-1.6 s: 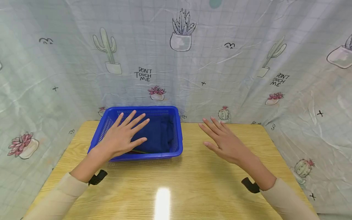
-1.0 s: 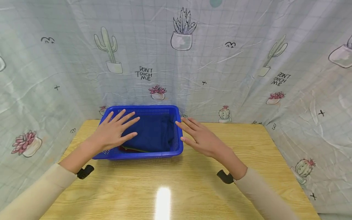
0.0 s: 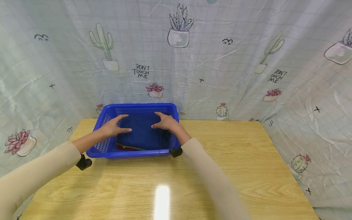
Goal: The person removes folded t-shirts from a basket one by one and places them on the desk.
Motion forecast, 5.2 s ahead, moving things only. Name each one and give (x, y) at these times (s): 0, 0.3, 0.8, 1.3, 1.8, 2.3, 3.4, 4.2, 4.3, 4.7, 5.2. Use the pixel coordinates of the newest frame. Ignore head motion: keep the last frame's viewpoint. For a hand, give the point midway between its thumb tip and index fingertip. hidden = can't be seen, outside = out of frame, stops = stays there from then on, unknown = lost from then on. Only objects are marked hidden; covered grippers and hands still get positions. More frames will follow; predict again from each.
navy blue folded t-shirt: (142, 131) (142, 131) (143, 131) (142, 133) (143, 131) (144, 124) (166, 107) (193, 108) (197, 108) (210, 110) (224, 112)
left hand: (128, 123) (129, 124) (133, 127) (134, 124) (133, 123) (131, 111) (150, 95) (178, 99) (181, 100) (194, 105) (208, 110)
right hand: (151, 119) (151, 122) (147, 119) (148, 123) (149, 124) (152, 115) (174, 97) (202, 99) (205, 100) (217, 101) (229, 104)

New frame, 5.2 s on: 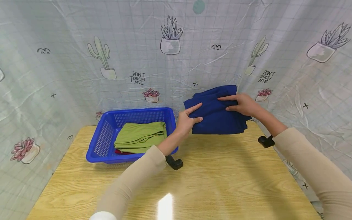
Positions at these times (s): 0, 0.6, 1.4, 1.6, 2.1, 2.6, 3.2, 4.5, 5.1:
navy blue folded t-shirt: (216, 111) (224, 120) (223, 134) stops
left hand: (202, 111) (211, 120) (211, 132) (211, 131) (210, 128) (199, 124) (182, 122) (137, 119) (122, 119)
right hand: (222, 104) (230, 113) (229, 127) (229, 127) (221, 124) (209, 123) (202, 124) (160, 119) (152, 113)

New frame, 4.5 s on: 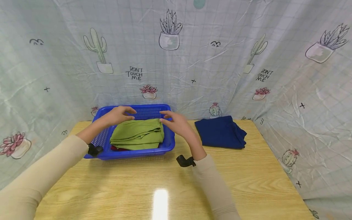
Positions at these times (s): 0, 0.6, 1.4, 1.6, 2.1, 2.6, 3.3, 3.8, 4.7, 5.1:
green folded t-shirt: (137, 134) (137, 134) (137, 133) (136, 134) (137, 129) (138, 128) (138, 129) (138, 129) (141, 117) (144, 113)
left hand: (134, 116) (118, 116) (121, 124) (122, 125) (120, 117) (122, 117) (127, 120) (126, 124) (125, 113) (127, 108)
right hand: (158, 116) (150, 110) (150, 119) (145, 121) (145, 116) (147, 117) (146, 118) (148, 118) (151, 105) (155, 100)

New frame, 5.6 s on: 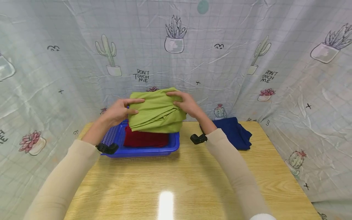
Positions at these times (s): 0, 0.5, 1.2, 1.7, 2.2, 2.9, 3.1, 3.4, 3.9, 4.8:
green folded t-shirt: (157, 111) (166, 113) (182, 120) (192, 123) (200, 126) (208, 140) (209, 144) (211, 151) (211, 160) (205, 165)
left hand: (139, 107) (148, 110) (165, 117) (174, 121) (183, 124) (195, 136) (195, 139) (196, 144) (195, 150) (188, 158)
right hand: (168, 98) (177, 100) (195, 107) (205, 110) (214, 112) (220, 126) (222, 131) (222, 137) (220, 146) (216, 154)

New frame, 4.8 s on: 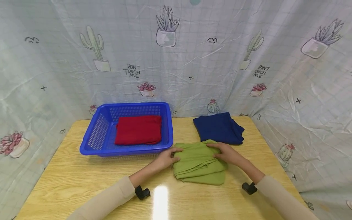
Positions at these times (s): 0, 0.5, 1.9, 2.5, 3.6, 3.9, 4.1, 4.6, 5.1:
left hand: (181, 155) (179, 155) (123, 119) (118, 113) (121, 119) (125, 120) (125, 121) stops
right hand: (209, 150) (207, 149) (174, 123) (154, 109) (144, 118) (145, 121) stops

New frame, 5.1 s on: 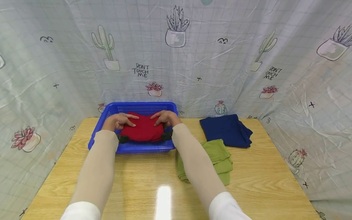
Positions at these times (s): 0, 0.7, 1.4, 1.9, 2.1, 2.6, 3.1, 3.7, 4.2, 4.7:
red folded t-shirt: (142, 127) (143, 117) (143, 112) (144, 111) (145, 112) (150, 112) (160, 113) (176, 117) (198, 124) (228, 139)
left hand: (135, 121) (132, 112) (131, 107) (131, 106) (131, 106) (136, 106) (144, 108) (160, 113) (180, 121) (210, 138)
right hand: (151, 123) (151, 113) (152, 107) (153, 106) (154, 106) (159, 106) (168, 106) (186, 110) (207, 117) (238, 131)

